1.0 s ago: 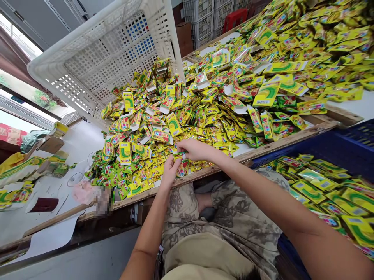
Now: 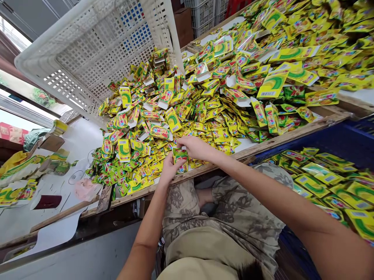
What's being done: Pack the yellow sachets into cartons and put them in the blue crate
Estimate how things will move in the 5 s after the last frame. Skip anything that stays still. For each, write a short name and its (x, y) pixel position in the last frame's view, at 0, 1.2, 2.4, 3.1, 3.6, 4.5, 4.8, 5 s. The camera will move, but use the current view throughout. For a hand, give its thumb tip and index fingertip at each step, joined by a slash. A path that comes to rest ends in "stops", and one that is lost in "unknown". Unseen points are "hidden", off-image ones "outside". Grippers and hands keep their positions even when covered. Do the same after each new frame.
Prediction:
left hand: (186, 160)/(182, 153) (187, 165)/(180, 155) (172, 159)/(171, 156) (174, 160)/(172, 157) (174, 157)/(173, 158) (174, 158)/(172, 158) (175, 163)/(174, 158) (175, 163)/(174, 158)
right hand: (185, 150)/(178, 150) (183, 158)/(176, 157) (176, 157)/(178, 155) (181, 157)/(176, 158) (179, 156)/(179, 157) (181, 157)/(177, 158) stops

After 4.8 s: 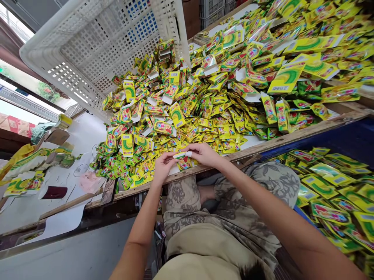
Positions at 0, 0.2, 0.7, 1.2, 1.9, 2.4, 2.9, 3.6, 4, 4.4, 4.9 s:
bunch of yellow sachets: hidden hidden hidden hidden (181, 149) (183, 140) (182, 157) (184, 159) (186, 162) (191, 163) (194, 165)
left hand: (178, 159)/(177, 154) (178, 159)/(177, 154) (178, 162)/(179, 159) (181, 163)/(173, 152) (153, 160)/(152, 155) (133, 152)/(132, 151) (173, 155)/(172, 156) (183, 159)/(177, 159) (188, 162)/(183, 159) (189, 167)/(189, 165) (194, 167)/(187, 161)
right hand: (186, 154)/(180, 153) (187, 154)/(180, 153) (187, 157)/(179, 156) (189, 155)/(184, 149) (188, 155)/(181, 152) (186, 140)/(185, 139) (187, 157)/(190, 155) (190, 161)/(193, 157) (193, 162)/(191, 159) (198, 160)/(192, 158) (197, 166)/(192, 156)

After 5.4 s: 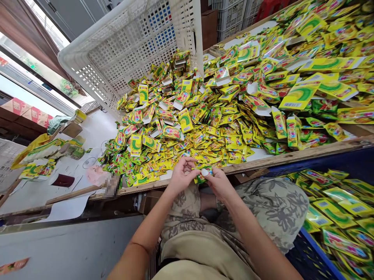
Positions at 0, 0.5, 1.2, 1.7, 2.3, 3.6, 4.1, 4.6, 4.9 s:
small yellow-green carton: (173, 133) (178, 143) (188, 160) (186, 158) (186, 163) (184, 162) (185, 162) (186, 160) (186, 163)
bunch of yellow sachets: (203, 174) (211, 165) (194, 149) (187, 147) (186, 149) hidden hidden hidden hidden
left hand: (198, 168)/(193, 159) (180, 151)/(177, 138) (195, 164)/(186, 152) (196, 161)/(184, 151) (184, 156)/(184, 152) (191, 164)/(188, 156) stops
right hand: (201, 169)/(197, 164) (209, 160)/(209, 160) (192, 150)/(192, 146) (189, 149)/(187, 144) (187, 150)/(184, 147) (187, 155)/(184, 156) (190, 158)/(183, 154) (189, 155)/(183, 152) (193, 159)/(184, 160)

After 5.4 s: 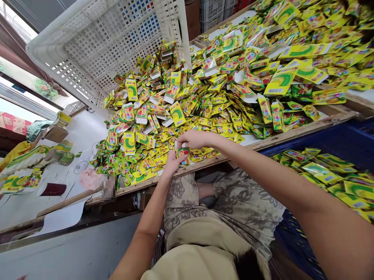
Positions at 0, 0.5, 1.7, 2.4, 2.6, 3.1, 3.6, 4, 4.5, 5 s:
bunch of yellow sachets: hidden hidden hidden hidden hidden hidden hidden (185, 150) (181, 158) (177, 157)
left hand: (188, 156)/(184, 152) (189, 157)/(184, 151) (175, 153)/(173, 150) (176, 157)/(175, 155) (176, 157)/(175, 154) (171, 159)/(169, 155) (145, 151)/(143, 148) (142, 150)/(141, 147) (140, 146)/(139, 146) (175, 157)/(174, 153)
right hand: (184, 146)/(179, 149) (188, 141)/(183, 140) (181, 151)/(179, 150) (183, 155)/(181, 154) (182, 154)/(181, 152) (201, 161)/(196, 154) (181, 151)/(177, 152) (186, 147)/(187, 147) (181, 157)/(183, 154) (178, 160)/(183, 155)

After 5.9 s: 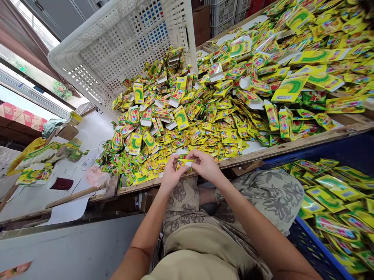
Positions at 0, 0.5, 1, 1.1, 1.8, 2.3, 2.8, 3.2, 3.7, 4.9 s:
small yellow-green carton: (151, 142) (151, 142) (151, 142) (151, 142) (149, 140) (158, 151) (173, 155) (177, 157) (188, 161) (184, 158)
bunch of yellow sachets: (185, 163) (185, 161) (188, 163) (188, 162) (194, 164) (195, 160) (197, 154) (197, 151) (189, 150) hidden
left hand: (189, 166)/(181, 157) (185, 163)/(179, 159) (186, 165)/(179, 163) (187, 165)/(179, 163) (158, 141)/(147, 139) (158, 152)/(149, 143) (168, 153)/(161, 149) (174, 156)/(164, 149) (197, 170)/(185, 149) (181, 153)/(185, 149)
right hand: (188, 162)/(186, 160) (187, 161)/(187, 161) (192, 156)/(194, 163) (193, 155)/(194, 163) (190, 166)/(193, 161) (192, 161)/(196, 156) (195, 155)/(198, 150) (194, 153)/(196, 148) (189, 151)/(186, 147) (187, 151)/(186, 149)

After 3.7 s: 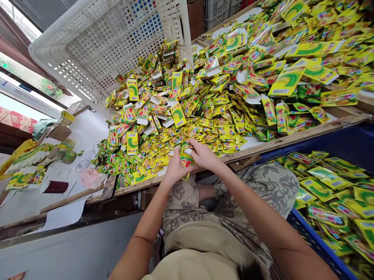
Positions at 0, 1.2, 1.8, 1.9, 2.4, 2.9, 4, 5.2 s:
left hand: (195, 167)/(183, 147) (179, 151)/(182, 147) (179, 153)/(179, 152) (179, 153)/(179, 152) (178, 152)/(178, 151) (173, 155)/(173, 148) (143, 155)/(139, 155) (176, 156)/(173, 152)
right hand: (187, 149)/(183, 144) (185, 148)/(183, 147) (183, 151)/(182, 151) (183, 152)/(182, 151) (182, 150)/(183, 150) (193, 150)/(191, 146) (180, 154)/(177, 151) (180, 163)/(182, 157)

